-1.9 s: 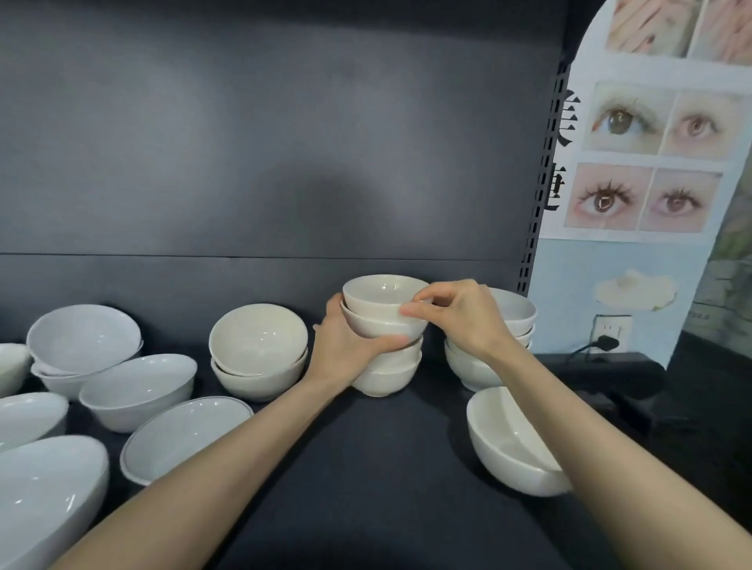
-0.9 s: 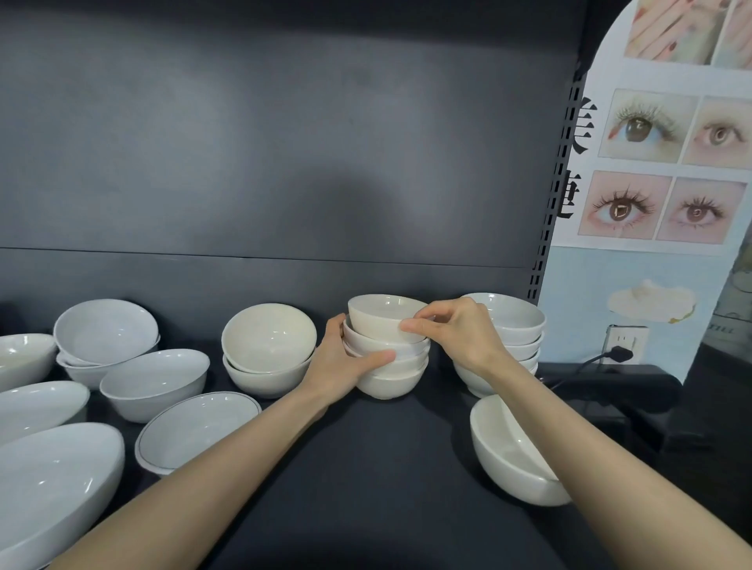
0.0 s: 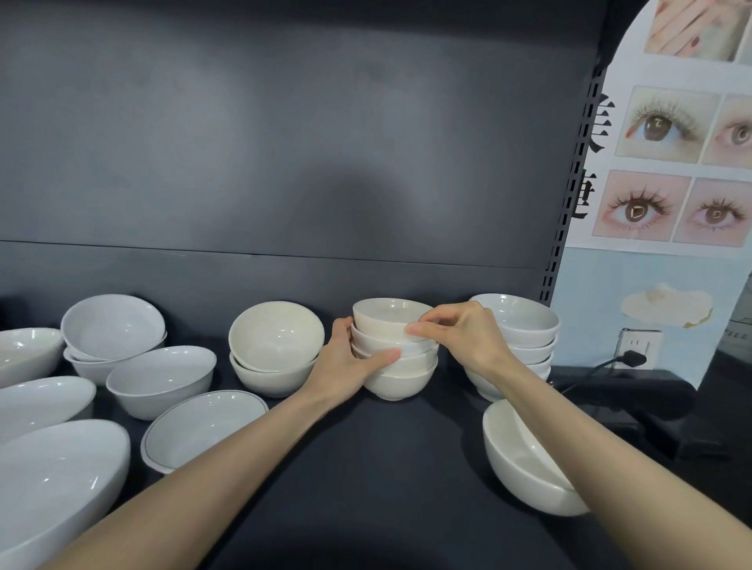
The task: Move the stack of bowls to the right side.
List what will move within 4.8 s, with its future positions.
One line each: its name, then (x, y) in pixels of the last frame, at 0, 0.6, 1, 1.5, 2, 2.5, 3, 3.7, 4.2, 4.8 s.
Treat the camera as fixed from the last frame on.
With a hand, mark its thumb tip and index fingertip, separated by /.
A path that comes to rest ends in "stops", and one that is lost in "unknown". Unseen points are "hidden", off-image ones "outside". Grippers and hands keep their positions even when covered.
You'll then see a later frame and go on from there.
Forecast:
nested pair of cream bowls: (276, 347) (276, 347) (276, 347) (276, 347) (276, 347) (276, 347) (276, 347) (263, 352) (259, 335) (357, 268)
left hand: (402, 353)/(363, 321) (403, 369)/(363, 325) (403, 372)/(362, 321) (392, 354)/(360, 321) (373, 352)/(360, 330) (247, 356)/(240, 338) (243, 369)/(241, 302) (250, 352)/(237, 344) (237, 326)/(233, 320) (334, 247)/(324, 249)
right hand: (405, 325)/(413, 330) (407, 327)/(414, 331) (410, 328)/(417, 331) (407, 329)/(414, 333) (407, 327)/(415, 316) (345, 313)/(347, 309) (282, 348)/(303, 317) (267, 384)/(274, 351) (261, 364)/(295, 327) (357, 289)/(396, 254)

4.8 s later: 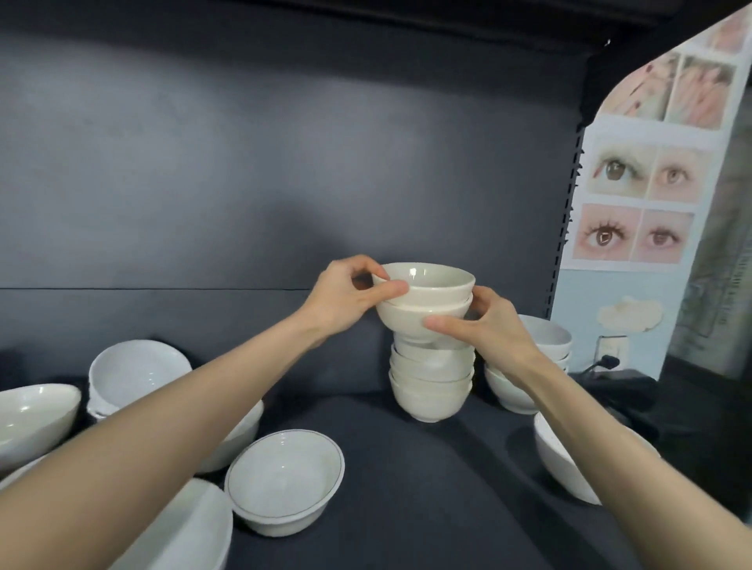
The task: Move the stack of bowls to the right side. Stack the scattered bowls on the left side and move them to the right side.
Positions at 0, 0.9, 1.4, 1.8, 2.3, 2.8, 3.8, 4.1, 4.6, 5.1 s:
nested pair of cream bowls: (425, 301) (438, 324) stops
shallow dark-rimmed bowl: (284, 479) (284, 479) (284, 479) (284, 479) (284, 479) (284, 479) (284, 479) (284, 479) (286, 485) (319, 451)
large white bowl: (186, 531) (186, 531) (186, 531) (186, 531) (186, 531) (186, 531) (186, 531) (186, 531) outside (197, 564)
left hand: (410, 284)/(392, 285) (424, 314)/(413, 314) (427, 332)/(411, 312) (426, 331)/(410, 310) (427, 330)/(409, 306) (418, 330)/(405, 315) outside/(39, 556) outside outside outside
right hand: (425, 321)/(445, 286) (441, 346)/(451, 318) (445, 356)/(462, 323) (443, 355)/(459, 317) (446, 358)/(459, 318) (455, 352)/(474, 332) (253, 507)/(271, 464) (277, 531)/(289, 481) (285, 533)/(288, 529) (324, 486)/(326, 467)

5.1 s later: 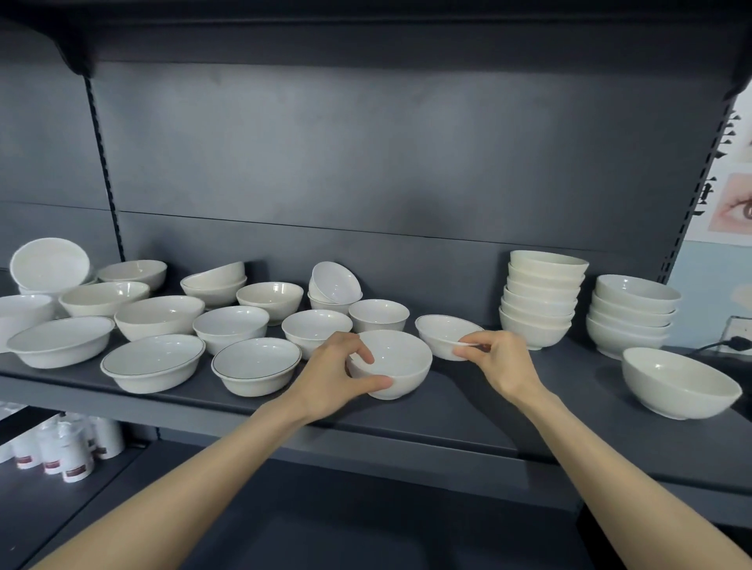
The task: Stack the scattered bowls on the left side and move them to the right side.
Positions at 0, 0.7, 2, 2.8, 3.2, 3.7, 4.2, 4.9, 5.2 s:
shallow dark-rimmed bowl: (450, 336) (397, 293) (288, 353) (285, 359) (291, 357) (287, 352) (218, 318) (177, 317) (182, 330)
shallow dark-rimmed bowl: (256, 365) (256, 365) (231, 386) (237, 385) (231, 384) (226, 383) (138, 346) (67, 336) (74, 346)
large white bowl: (390, 363) (419, 357) stops
left hand: (391, 380)/(373, 363) (317, 326)/(299, 302) (258, 406)/(249, 338) (258, 405)/(259, 351) (258, 408)/(264, 358) (253, 401)/(253, 356) (182, 367)/(176, 326) (123, 356)/(128, 323) (128, 371)/(136, 330)
right hand: (455, 349)/(456, 342) (405, 303)/(405, 296) (284, 372)/(283, 367) (281, 379)/(275, 371) (268, 396)/(299, 342) (267, 386)/(305, 337) (195, 351)/(233, 301) (133, 343)/(186, 302) (135, 360)/(190, 320)

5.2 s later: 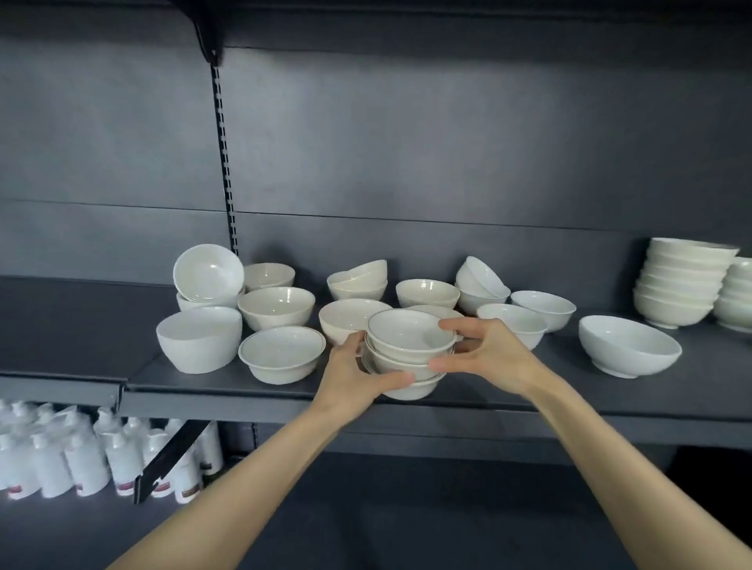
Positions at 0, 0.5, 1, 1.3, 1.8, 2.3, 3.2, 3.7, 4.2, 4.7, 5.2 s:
shallow dark-rimmed bowl: (411, 334) (409, 339) (409, 338) (376, 324) (276, 307) (279, 311) (274, 316) (323, 307) (662, 327) outside outside
shallow dark-rimmed bowl: (410, 358) (408, 361) (409, 361) (376, 349) (277, 331) (278, 334) (272, 339) (319, 332) (657, 356) outside outside
shallow dark-rimmed bowl: (408, 383) (407, 379) (411, 382) (380, 375) (265, 349) (255, 348) (244, 353) (296, 350) (718, 389) outside outside
shallow dark-rimmed bowl: (282, 354) (282, 354) (282, 354) (282, 354) (282, 354) (282, 354) (277, 373) (319, 369) (639, 396) outside (743, 364)
left hand: (410, 380)/(387, 338) (417, 392)/(384, 337) (421, 400)/(384, 352) (380, 389)/(349, 341) (280, 367)/(249, 319) (292, 362)/(265, 320) (284, 382)/(263, 326) (328, 379)/(300, 317) (712, 418)/(615, 338) outside outside/(740, 327)
right hand: (429, 367)/(437, 324) (423, 372)/(429, 326) (425, 376)/(435, 324) (401, 362)/(409, 314) (294, 341)/(307, 288) (298, 340)/(300, 300) (289, 344)/(304, 305) (342, 338)/(354, 300) (703, 369)/(697, 315) outside outside

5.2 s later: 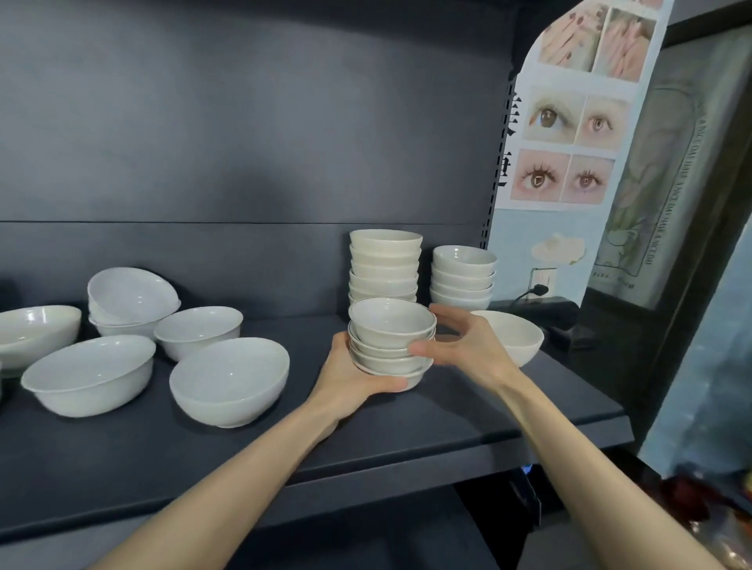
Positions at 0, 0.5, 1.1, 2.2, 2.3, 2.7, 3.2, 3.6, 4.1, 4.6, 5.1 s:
shallow dark-rimmed bowl: (390, 343) (383, 331) stops
shallow dark-rimmed bowl: (390, 358) (383, 345) stops
shallow dark-rimmed bowl: (390, 377) (388, 362) stops
large cream bowl: (512, 337) (512, 337) (512, 337) (512, 337) (512, 337) (512, 337) (512, 337) (512, 337) (512, 337) (500, 339) (369, 282)
left hand: (416, 393)/(378, 336) (401, 358)/(363, 319) (390, 359)/(356, 319) (379, 345)/(355, 316) (380, 346)/(356, 317) (381, 345)/(355, 320) (392, 337)/(356, 310) (396, 338)/(359, 312) (390, 349)/(382, 351) (408, 366)/(400, 363) (277, 404)/(196, 347)
right hand: (407, 349)/(423, 306) (401, 335)/(409, 301) (403, 334)/(410, 297) (407, 329)/(410, 297) (408, 328)/(411, 297) (406, 328)/(410, 297) (404, 328)/(407, 298) (405, 327)/(411, 297) (463, 324)/(463, 300) (509, 352)/(503, 341) (381, 308)/(375, 291)

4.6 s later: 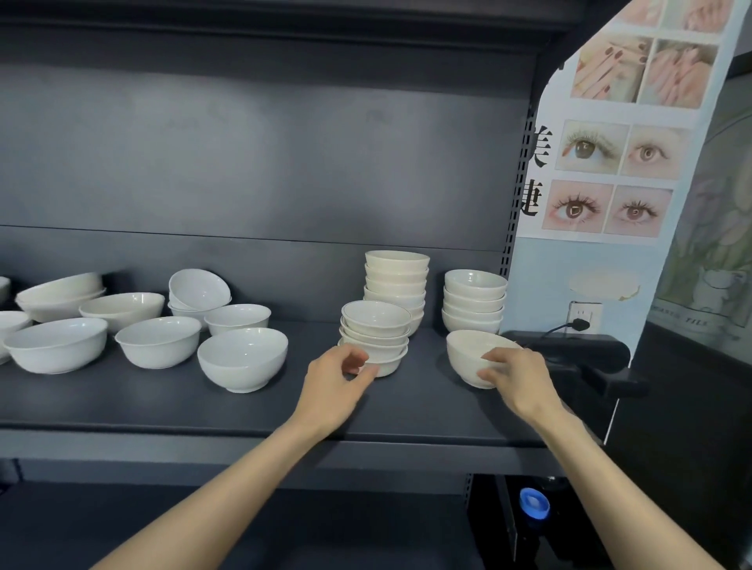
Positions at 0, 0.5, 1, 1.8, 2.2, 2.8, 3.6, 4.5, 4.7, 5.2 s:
large white bowl: (242, 358) (250, 356) (252, 368) (249, 372) (242, 370) (247, 369) (271, 360) (265, 359) stops
large cream bowl: (483, 357) (344, 287) (243, 324) (223, 336) (231, 336) (238, 338) (267, 331) stops
small white flared bowl: (159, 341) (159, 341) (159, 341) (159, 341) (159, 341) (159, 341) (159, 341) (155, 339) (154, 337) (96, 320)
small white flared bowl: (56, 344) (56, 344) (56, 344) (56, 344) (56, 344) (56, 344) (56, 344) (79, 344) (82, 347) (111, 360)
left hand: (373, 362)/(368, 360) (252, 368)/(214, 322) (222, 385)/(222, 342) (218, 384)/(222, 339) (218, 383)/(222, 339) (198, 381)/(204, 349) (228, 357)/(236, 345) (43, 361)/(40, 346) (36, 358)/(32, 353) (62, 366)/(62, 306)
right hand: (484, 369)/(484, 359) (346, 308)/(346, 294) (248, 341)/(243, 329) (235, 356)/(217, 348) (225, 365)/(221, 346) (225, 374)/(261, 314) (254, 361)/(287, 320) (131, 357)/(144, 347) (134, 347)/(144, 342) (78, 333)/(81, 330)

